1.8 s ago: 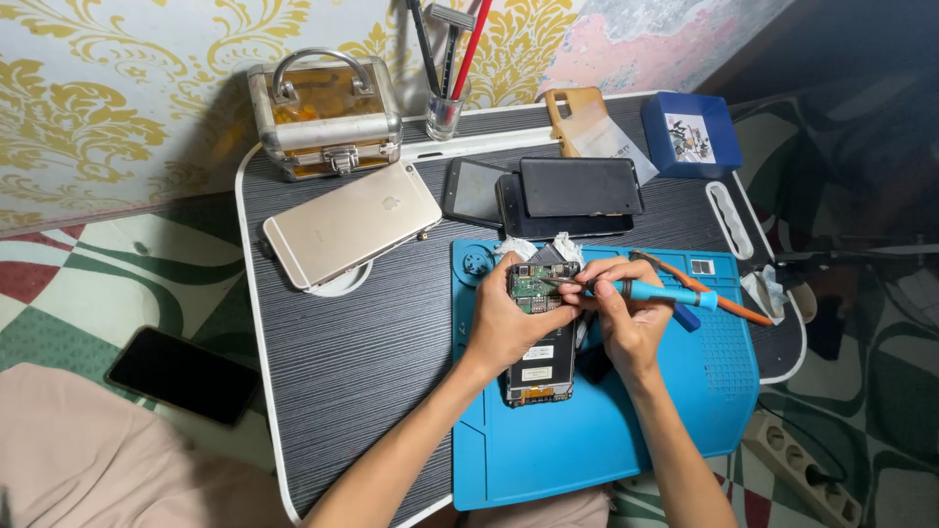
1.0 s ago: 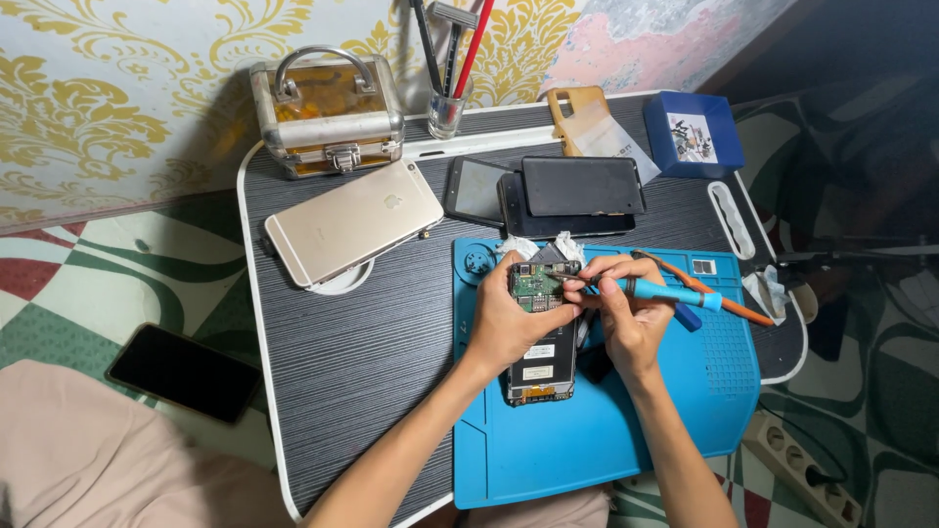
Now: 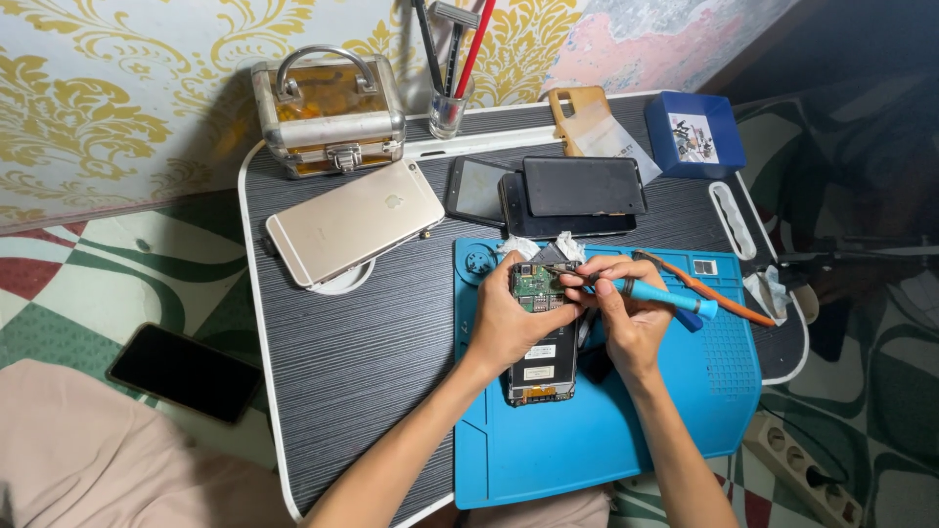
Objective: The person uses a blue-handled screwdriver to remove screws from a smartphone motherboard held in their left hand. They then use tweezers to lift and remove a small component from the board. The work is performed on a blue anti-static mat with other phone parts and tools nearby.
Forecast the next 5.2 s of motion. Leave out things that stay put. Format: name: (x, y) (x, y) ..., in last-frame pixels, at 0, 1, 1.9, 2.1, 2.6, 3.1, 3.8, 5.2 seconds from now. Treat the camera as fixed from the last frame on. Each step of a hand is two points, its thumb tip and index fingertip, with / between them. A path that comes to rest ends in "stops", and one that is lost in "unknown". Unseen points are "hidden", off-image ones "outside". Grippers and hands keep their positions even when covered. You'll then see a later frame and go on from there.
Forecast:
blue-handled screwdriver: (646, 292) (641, 293) (640, 291) (640, 292) (637, 293) (628, 297) (619, 303) (618, 303)
right hand: (601, 276)/(603, 276) (598, 278)/(601, 279) (598, 279)/(601, 281) (596, 281)/(598, 282) (593, 279)/(597, 282) (573, 285)/(583, 288) (562, 291)/(576, 291) (560, 293)/(571, 292)

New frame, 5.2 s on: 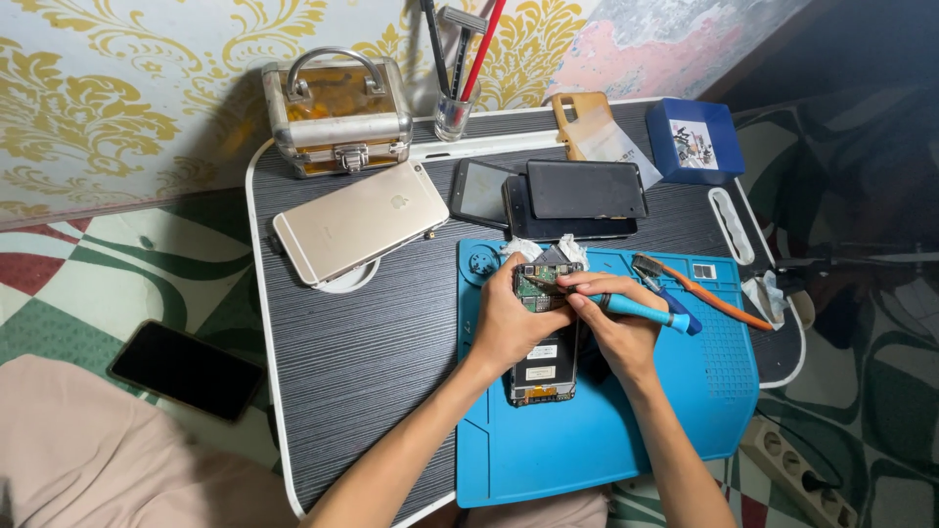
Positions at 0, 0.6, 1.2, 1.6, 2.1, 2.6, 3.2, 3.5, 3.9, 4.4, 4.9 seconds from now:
right hand: (563, 293)/(574, 292) (569, 292)/(578, 293) (570, 291)/(581, 293) (575, 292)/(584, 294) stops

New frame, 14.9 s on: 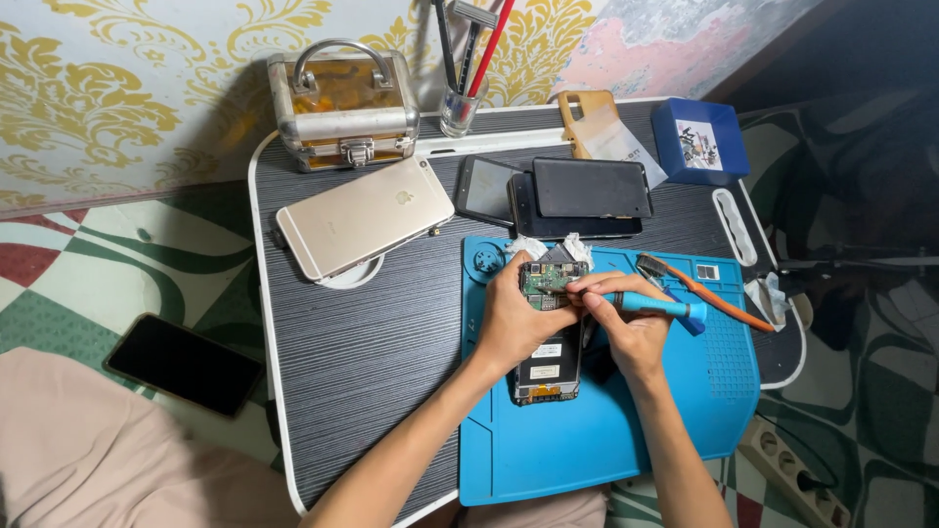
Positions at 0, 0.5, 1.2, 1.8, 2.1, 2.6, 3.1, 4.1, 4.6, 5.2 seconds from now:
blue-handled screwdriver: (634, 301) (636, 301) (639, 300) (641, 299) (643, 300) (645, 301) (647, 301) (649, 300) stops
right hand: (583, 292)/(591, 294) (584, 292)/(592, 295) (586, 290)/(593, 293) (589, 290)/(596, 293) (593, 291)/(600, 292) (596, 292)/(603, 293) (598, 291)/(604, 294) (602, 291)/(607, 292) (606, 290)/(609, 290) (610, 290)/(614, 291)

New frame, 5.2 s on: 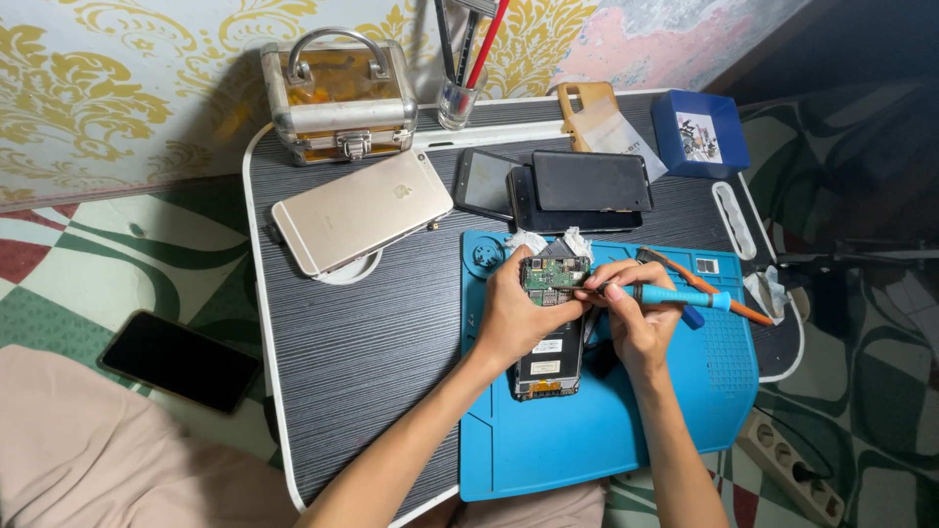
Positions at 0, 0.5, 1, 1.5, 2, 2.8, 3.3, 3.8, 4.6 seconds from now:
blue-handled screwdriver: (656, 295) (661, 294) (662, 294) (668, 294) (671, 294) (679, 293) stops
right hand: (611, 284)/(615, 285) (619, 283)/(622, 283) (623, 282)/(626, 282) (629, 281)/(630, 283) (631, 281)/(634, 281) (644, 279)/(646, 282) stops

